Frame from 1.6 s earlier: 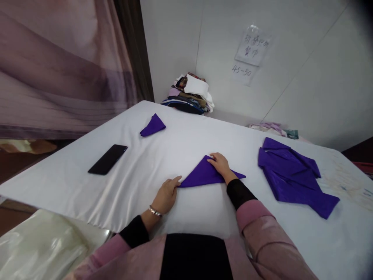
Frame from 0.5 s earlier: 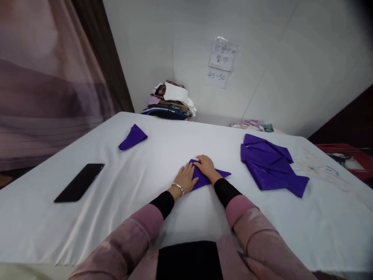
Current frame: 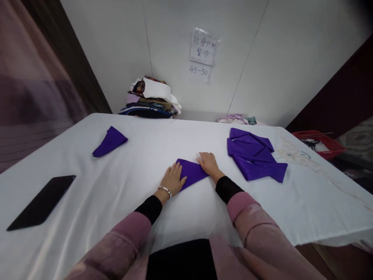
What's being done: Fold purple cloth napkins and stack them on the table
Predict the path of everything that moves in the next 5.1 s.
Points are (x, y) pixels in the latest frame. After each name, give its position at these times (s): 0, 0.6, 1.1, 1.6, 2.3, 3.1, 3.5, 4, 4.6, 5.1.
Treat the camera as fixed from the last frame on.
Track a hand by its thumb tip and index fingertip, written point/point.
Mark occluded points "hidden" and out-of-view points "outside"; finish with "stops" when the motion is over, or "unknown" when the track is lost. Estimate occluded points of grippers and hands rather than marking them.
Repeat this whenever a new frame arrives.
purple cloth napkin: (190, 173) (190, 173) (189, 172) (183, 179) (183, 180) (186, 176) (186, 175) (188, 173) stops
left hand: (186, 177)/(182, 166) (186, 176)/(182, 166) (184, 176)/(183, 165) (159, 189)/(159, 177) (154, 208)/(155, 208) (185, 196)/(184, 180) (183, 200)/(179, 180) (193, 184)/(187, 167) stops
right hand: (198, 159)/(198, 154) (210, 154)/(210, 150) (180, 175)/(180, 163) (180, 177)/(180, 165) (181, 178)/(181, 165) (181, 179)/(180, 166) (181, 177)/(180, 165) (183, 176)/(180, 165) (198, 162)/(198, 154) (201, 166)/(201, 157)

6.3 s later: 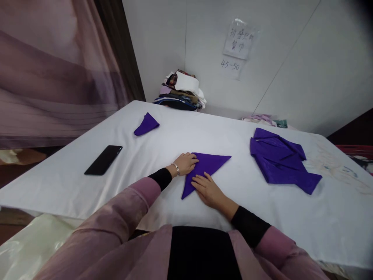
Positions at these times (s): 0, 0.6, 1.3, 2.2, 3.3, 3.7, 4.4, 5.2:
left hand: (195, 165)/(199, 162) (192, 171)/(194, 170) (192, 162)/(192, 161) (189, 160)/(189, 158) (187, 160)/(188, 158) (182, 159)/(185, 158) (211, 171)/(210, 160) (212, 172)/(210, 159)
right hand: (197, 191)/(190, 184) (205, 187)/(199, 182) (215, 155)/(217, 155) (218, 155)/(220, 150) (219, 156)/(219, 151) (219, 156)/(217, 153) (222, 154)/(220, 154) (204, 153)/(209, 147)

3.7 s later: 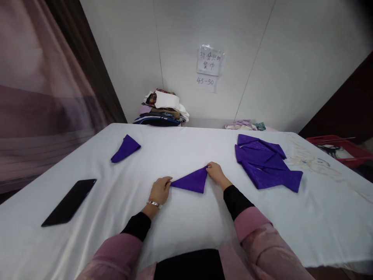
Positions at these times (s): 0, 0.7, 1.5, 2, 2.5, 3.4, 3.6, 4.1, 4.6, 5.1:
left hand: (169, 181)/(172, 179) (201, 189)/(199, 176) (202, 189)/(199, 175) (183, 194)/(177, 180) (175, 183)/(174, 177) (175, 175)/(175, 172) (172, 176)/(172, 173) (200, 187)/(194, 173) stops
right hand: (208, 170)/(206, 166) (210, 167)/(209, 167) (192, 170)/(197, 162) (192, 171)/(197, 163) (192, 172)/(197, 164) (190, 170)/(194, 162) (190, 170)/(194, 163) (194, 168)/(195, 162) (202, 163)/(206, 157) (192, 171)/(194, 162)

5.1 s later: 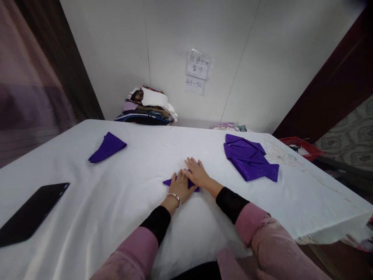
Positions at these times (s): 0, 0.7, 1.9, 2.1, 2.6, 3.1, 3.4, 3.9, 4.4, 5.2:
purple cloth napkin: (186, 181) (189, 180) (189, 178) (190, 177) (182, 170) (182, 176) (183, 176) (183, 177) (182, 177) (180, 177)
left hand: (196, 185)/(190, 171) (196, 186)/(187, 173) (179, 183)/(185, 174) (178, 182)/(185, 175) (175, 174)/(177, 177) (171, 179)/(169, 172) (177, 181)/(184, 170) (184, 186)/(186, 174) (186, 184)/(186, 173) (169, 191)/(170, 180)
right hand: (186, 168)/(187, 159) (192, 163)/(192, 157) (191, 164)/(191, 157) (192, 164)/(192, 157) (196, 174)/(192, 167) (197, 178)/(199, 174) (200, 178)/(201, 179) (178, 188)/(178, 172) (187, 192)/(189, 176) (187, 193)/(189, 176)

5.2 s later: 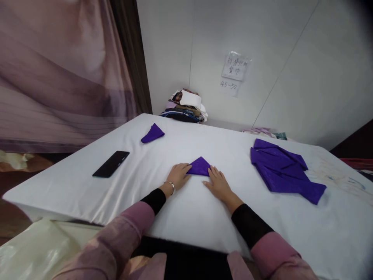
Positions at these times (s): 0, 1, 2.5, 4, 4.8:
left hand: (189, 176)/(191, 167) (181, 174)/(184, 172) (205, 169)/(203, 159) (189, 169)/(189, 161) (208, 173)/(206, 162)

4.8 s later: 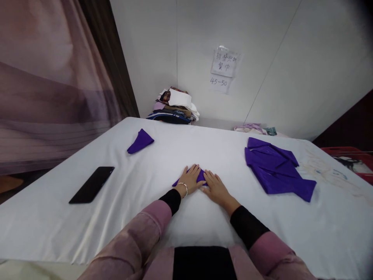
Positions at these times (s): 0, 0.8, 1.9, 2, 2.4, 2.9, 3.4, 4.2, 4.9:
purple cloth napkin: (196, 178) (197, 177) (201, 180) (203, 183) (201, 184) (200, 186) (199, 185) (199, 184) (203, 188)
left hand: (205, 182)/(202, 169) (205, 181)/(202, 169) (200, 179)/(199, 176) (201, 179)/(200, 176) (199, 178)/(199, 175) (198, 179)/(197, 170) (188, 182)/(186, 171) (180, 174)/(181, 174) (182, 178)/(188, 175)
right hand: (202, 189)/(203, 174) (209, 188)/(210, 173) (210, 179)/(211, 163) (208, 180)/(207, 164) (208, 186)/(202, 175) (205, 191)/(207, 173) (205, 191)/(208, 172) (207, 191)/(207, 178) (208, 192)/(212, 174)

